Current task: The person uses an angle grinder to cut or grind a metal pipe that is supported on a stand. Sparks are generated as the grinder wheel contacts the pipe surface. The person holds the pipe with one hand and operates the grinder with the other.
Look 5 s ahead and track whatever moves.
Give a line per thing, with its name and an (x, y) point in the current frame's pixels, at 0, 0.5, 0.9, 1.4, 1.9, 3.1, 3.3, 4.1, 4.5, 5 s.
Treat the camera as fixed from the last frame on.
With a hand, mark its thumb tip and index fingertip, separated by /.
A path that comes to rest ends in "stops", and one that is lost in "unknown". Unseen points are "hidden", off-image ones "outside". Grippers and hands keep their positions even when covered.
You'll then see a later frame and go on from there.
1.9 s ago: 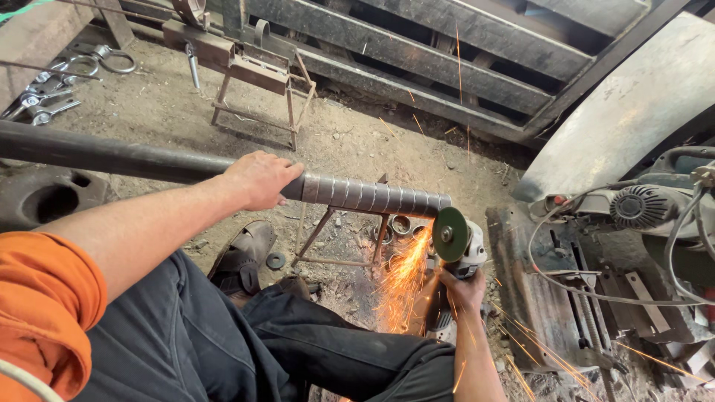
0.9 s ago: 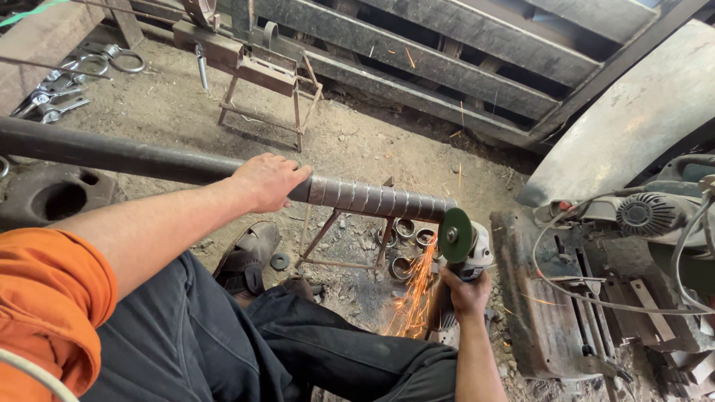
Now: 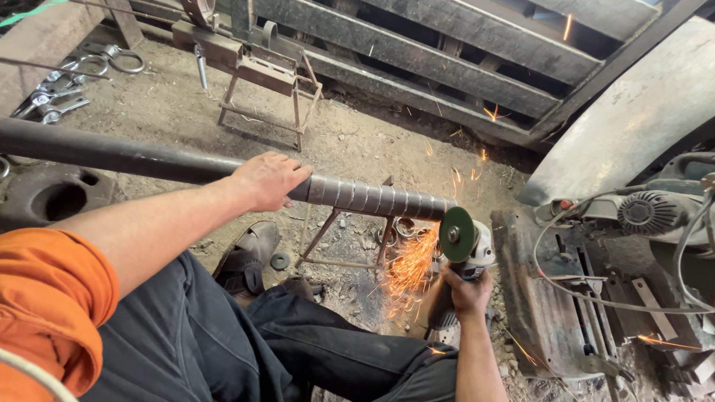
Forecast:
angle grinder with green disc: (466, 252) (464, 254) (465, 255) (476, 261) (472, 261) (459, 256) (459, 255) (479, 259) (473, 258) (454, 257)
left hand: (290, 206)/(309, 168) (288, 205)/(303, 167) (274, 202)/(300, 164) (280, 210)/(303, 160) (286, 203)/(300, 163) (285, 202)/(300, 164) (285, 202)/(299, 166) (285, 205)/(296, 162) (278, 209)/(293, 162) (279, 203)/(297, 155)

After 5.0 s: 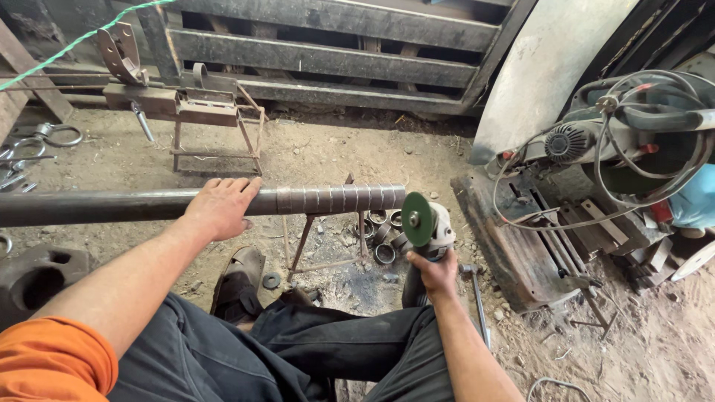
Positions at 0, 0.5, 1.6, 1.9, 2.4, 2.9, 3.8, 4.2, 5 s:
left hand: (251, 227)/(257, 177) (247, 225)/(256, 176) (245, 221)/(255, 176) (238, 209)/(249, 181) (245, 220)/(252, 188) (244, 206)/(256, 185) (245, 214)/(258, 181) (249, 223)/(260, 176) (249, 219)/(260, 176)
right hand: (409, 255)/(422, 239) (409, 256)/(426, 242) (411, 257)/(425, 242) (410, 259)/(423, 246) (411, 258)/(430, 241) (410, 260)/(425, 246) (407, 261)/(423, 249) (409, 262)/(422, 253) (410, 264)/(425, 256)

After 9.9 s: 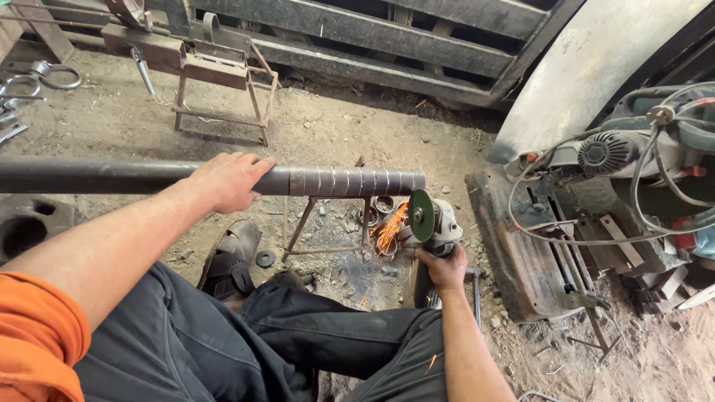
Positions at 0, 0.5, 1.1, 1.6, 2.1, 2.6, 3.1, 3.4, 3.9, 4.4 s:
angle grinder with green disc: (435, 230) (437, 231) (468, 231) (433, 229) (420, 228) (427, 231) (433, 230) stops
long metal pipe with chalk marks: (180, 175) (181, 176) (194, 170) (143, 179) (152, 184) (167, 178) (177, 176) (178, 176) (187, 175) (185, 176)
left hand: (260, 200)/(274, 157) (264, 201)/(272, 161) (294, 193)/(304, 159) (254, 201)/(265, 161) (246, 205)/(252, 161) (256, 202)/(266, 159) (263, 200)/(269, 159) (263, 204)/(270, 161) (259, 200)/(273, 159) (257, 202)/(268, 162)
right hand: (419, 251)/(432, 243) (420, 250)/(433, 241) (451, 252)/(466, 243) (416, 247)/(432, 236) (404, 248)/(416, 237) (411, 251)/(425, 242) stops

